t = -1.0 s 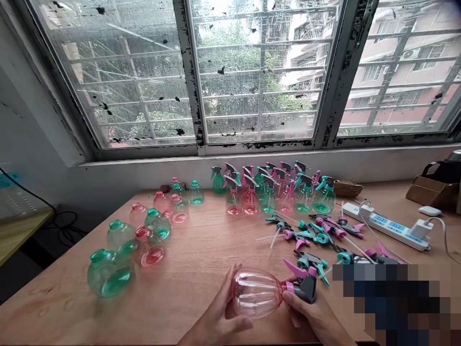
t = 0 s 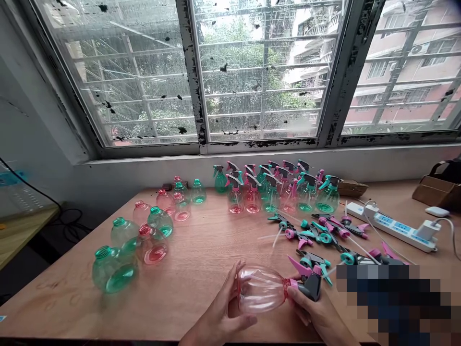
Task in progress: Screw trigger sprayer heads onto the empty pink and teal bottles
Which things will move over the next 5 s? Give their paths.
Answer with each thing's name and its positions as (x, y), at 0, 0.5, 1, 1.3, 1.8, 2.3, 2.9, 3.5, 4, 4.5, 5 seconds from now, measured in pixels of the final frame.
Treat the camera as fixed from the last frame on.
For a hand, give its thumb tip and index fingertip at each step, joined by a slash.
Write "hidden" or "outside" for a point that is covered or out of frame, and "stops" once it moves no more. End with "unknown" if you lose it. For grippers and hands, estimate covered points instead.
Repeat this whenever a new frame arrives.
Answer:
left hand: (253, 324)/(241, 261) (251, 321)/(239, 262) (252, 319)/(239, 260) (252, 322)/(239, 260) (251, 318)/(239, 262) (251, 316)/(238, 260) (254, 321)/(235, 258) (252, 321)/(236, 258) (250, 315)/(241, 260) stops
right hand: (289, 284)/(289, 283) (289, 284)/(289, 284) (288, 284)/(289, 284) (286, 289)/(286, 283) (287, 287)/(287, 287) (287, 288)/(288, 287) (289, 289)/(290, 287) (287, 291)/(288, 288) (287, 291)/(290, 291) (286, 291)/(289, 300) (286, 290)/(288, 294)

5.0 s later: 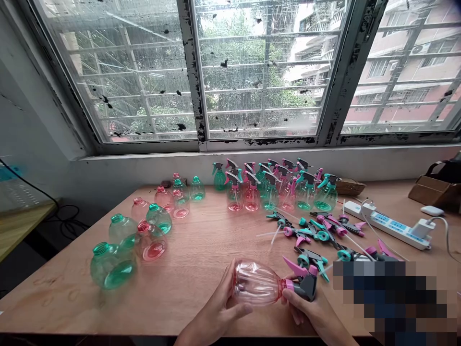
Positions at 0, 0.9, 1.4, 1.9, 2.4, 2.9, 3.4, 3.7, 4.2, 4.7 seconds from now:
right hand: (283, 286)/(286, 290) (284, 287)/(286, 291) (285, 286)/(285, 284) (286, 283)/(287, 281) (285, 282)/(287, 283) (286, 282)/(287, 289) (286, 284)/(287, 284) stops

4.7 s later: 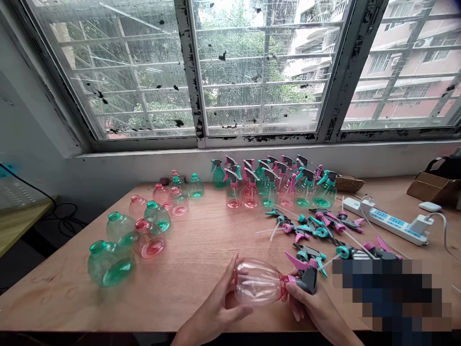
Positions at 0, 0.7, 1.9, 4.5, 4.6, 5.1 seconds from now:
pink translucent bottle: (259, 282) (262, 285) (231, 315) (217, 187) stops
pink and black trigger sprayer head: (305, 277) (307, 276) (281, 334) (215, 169) stops
teal translucent bottle: (195, 187) (195, 187) (195, 187) (204, 197) (204, 203) (230, 279)
teal and black trigger sprayer head: (312, 255) (312, 255) (312, 255) (312, 255) (312, 255) (293, 267)
left hand: (249, 309)/(239, 254) (250, 315)/(238, 260) outside/(216, 264) (210, 189)/(208, 182) (212, 194)/(210, 187) (242, 285)/(224, 258)
right hand: (286, 280)/(288, 281) (289, 278)/(291, 284) (280, 338)/(273, 335) (306, 280)/(294, 269) (308, 267)/(300, 256) (287, 269)/(288, 258)

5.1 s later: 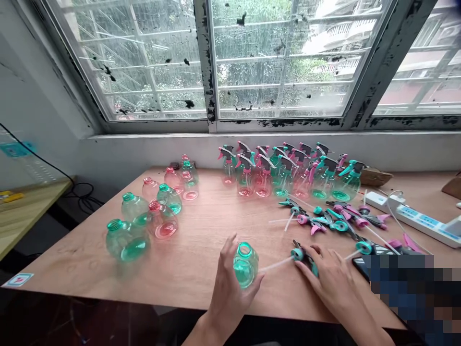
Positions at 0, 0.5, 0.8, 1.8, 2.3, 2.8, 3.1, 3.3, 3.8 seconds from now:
teal translucent bottle: (245, 266) (255, 271) (265, 278) (266, 274) (268, 276) (266, 274) (266, 278) (265, 273) (267, 273)
teal and black trigger sprayer head: (305, 258) (360, 260) (343, 268) (306, 287) stops
left hand: (255, 272)/(238, 245) (258, 282)/(249, 247) (265, 290)/(257, 249) (261, 287)/(241, 234) (257, 288)/(242, 235) (259, 287)/(238, 235) (260, 293)/(243, 239) (258, 289)/(240, 236) (258, 292)/(239, 237)
right hand: (300, 259)/(300, 248) (347, 260)/(356, 244) (329, 269)/(337, 256) (290, 282)/(290, 274) (292, 280)/(291, 277) (291, 283)/(291, 278) (290, 283)/(292, 280) (289, 281)/(291, 277) (294, 277)/(293, 277)

